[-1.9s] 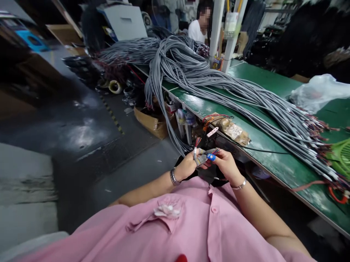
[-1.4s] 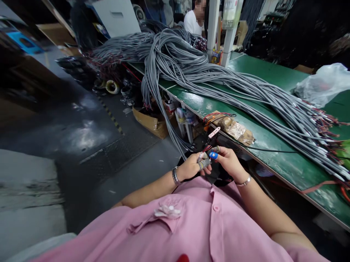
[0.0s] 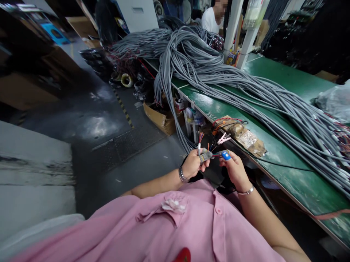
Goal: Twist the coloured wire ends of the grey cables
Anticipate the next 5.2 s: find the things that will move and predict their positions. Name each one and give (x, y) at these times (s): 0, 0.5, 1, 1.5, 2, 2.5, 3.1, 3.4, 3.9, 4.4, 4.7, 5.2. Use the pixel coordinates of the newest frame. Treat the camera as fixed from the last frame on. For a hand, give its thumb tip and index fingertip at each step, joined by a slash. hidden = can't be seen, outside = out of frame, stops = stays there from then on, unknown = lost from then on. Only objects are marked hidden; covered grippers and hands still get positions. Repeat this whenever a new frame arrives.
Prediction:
grey cables with coloured wire ends: (200, 149) (208, 152) (207, 152) (206, 152) (205, 146) (207, 144) (205, 146) stops
left hand: (212, 153)/(209, 160) (218, 160)/(212, 166) (218, 159)/(212, 165) (217, 157)/(211, 164) (216, 151)/(213, 157) (217, 149)/(215, 155) (217, 151)/(213, 157) (217, 149)/(214, 155) (217, 150)/(215, 155) (215, 149)/(213, 154) stops
right hand: (224, 155)/(221, 156) (218, 154)/(216, 155) (217, 154)/(215, 154) (218, 153)/(217, 155) (232, 139)/(222, 143) (231, 134)/(224, 140) (231, 136)/(223, 139) (231, 135)/(222, 140) (234, 134)/(223, 140) (229, 137)/(223, 139) (233, 137)/(222, 140) (232, 134)/(224, 138)

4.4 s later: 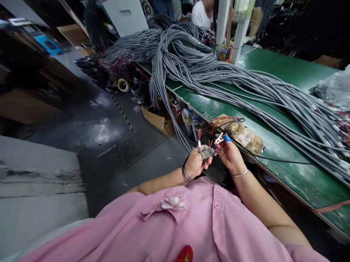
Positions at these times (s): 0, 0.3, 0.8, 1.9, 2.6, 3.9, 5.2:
grey cables with coloured wire ends: (200, 148) (200, 145) (200, 147) (200, 147) (197, 149) (201, 154) (203, 157)
left hand: (212, 150)/(211, 155) (212, 148)/(212, 152) (211, 149)/(210, 153) (211, 147)/(210, 151) (209, 149)/(208, 154) (212, 157)/(210, 159) (214, 160)/(212, 166)
right hand: (226, 136)/(220, 138) (229, 136)/(219, 140) (228, 133)/(221, 137) (226, 134)/(219, 139) (230, 135)/(220, 140) (218, 151)/(216, 154) (213, 155)/(213, 158)

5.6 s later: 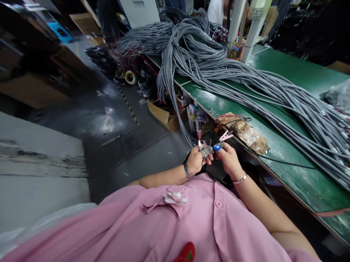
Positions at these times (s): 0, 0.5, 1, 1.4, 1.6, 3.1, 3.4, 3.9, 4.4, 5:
grey cables with coloured wire ends: (200, 146) (200, 147) (198, 144) (205, 148) (203, 148) (202, 149) (201, 146) (203, 146) (205, 141) (205, 142)
left hand: (212, 148)/(210, 153) (211, 147)/(209, 152) (210, 145)/(209, 150) (215, 150)/(212, 155) (214, 150)/(212, 155) (213, 151)/(210, 155) (213, 149)/(211, 153) (215, 149)/(210, 154) (215, 143)/(216, 148) (215, 145)/(215, 150)
right hand: (216, 147)/(217, 149) (213, 145)/(215, 148) (230, 142)/(222, 145) (219, 149)/(218, 149) (218, 149)/(218, 150) (221, 146)/(220, 149) (233, 140)/(224, 145) (218, 147)/(218, 149) (235, 134)/(225, 138) (237, 133)/(225, 138)

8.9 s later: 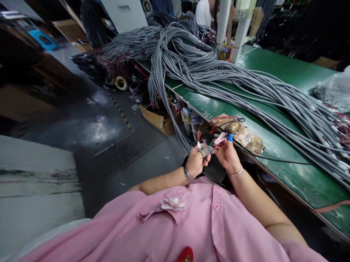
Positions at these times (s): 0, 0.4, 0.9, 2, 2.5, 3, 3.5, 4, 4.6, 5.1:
grey cables with coloured wire ends: (199, 147) (196, 148) (199, 147) (199, 153) (204, 156) (199, 153) (197, 149) (194, 148) (201, 147) (199, 149)
left hand: (210, 148)/(209, 152) (208, 147)/(207, 151) (210, 146)/(209, 150) (211, 154)/(209, 160) (214, 159)/(212, 164) (211, 154)/(209, 160) (208, 150)/(207, 155) (206, 148)/(206, 152) (212, 148)/(213, 153) (211, 150)/(211, 155)
right hand: (230, 136)/(220, 140) (226, 138)/(220, 139) (225, 137)/(220, 139) (218, 152)/(215, 152) (212, 152)/(211, 154) (211, 151)/(212, 153) (214, 147)/(215, 152) (225, 143)/(222, 147) (227, 136)/(222, 140) (228, 136)/(220, 141)

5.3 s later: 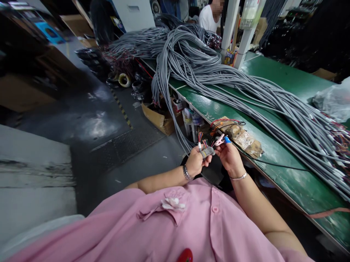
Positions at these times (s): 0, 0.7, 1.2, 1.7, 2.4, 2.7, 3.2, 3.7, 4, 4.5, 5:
grey cables with coloured wire ends: (200, 148) (202, 148) (198, 147) (201, 147) (194, 150) (190, 151) (204, 160) (207, 170) (209, 167) (207, 164) (203, 159)
left hand: (212, 148)/(211, 153) (212, 148)/(211, 153) (209, 145)/(207, 150) (211, 147)/(209, 152) (205, 149)/(205, 155) (200, 148)/(204, 153) (212, 165)/(214, 161) (213, 177)/(213, 176) (216, 173)/(214, 170) (215, 168)/(212, 168) (209, 159)/(207, 162)
right hand: (226, 138)/(221, 141) (229, 136)/(222, 140) (227, 137)/(221, 140) (225, 138)/(220, 139) (229, 140)/(223, 143) (227, 145)/(222, 147) (223, 163)/(222, 160) (213, 171)/(215, 167) (218, 168)/(217, 167) (215, 163)/(216, 163) (212, 160)/(214, 160)

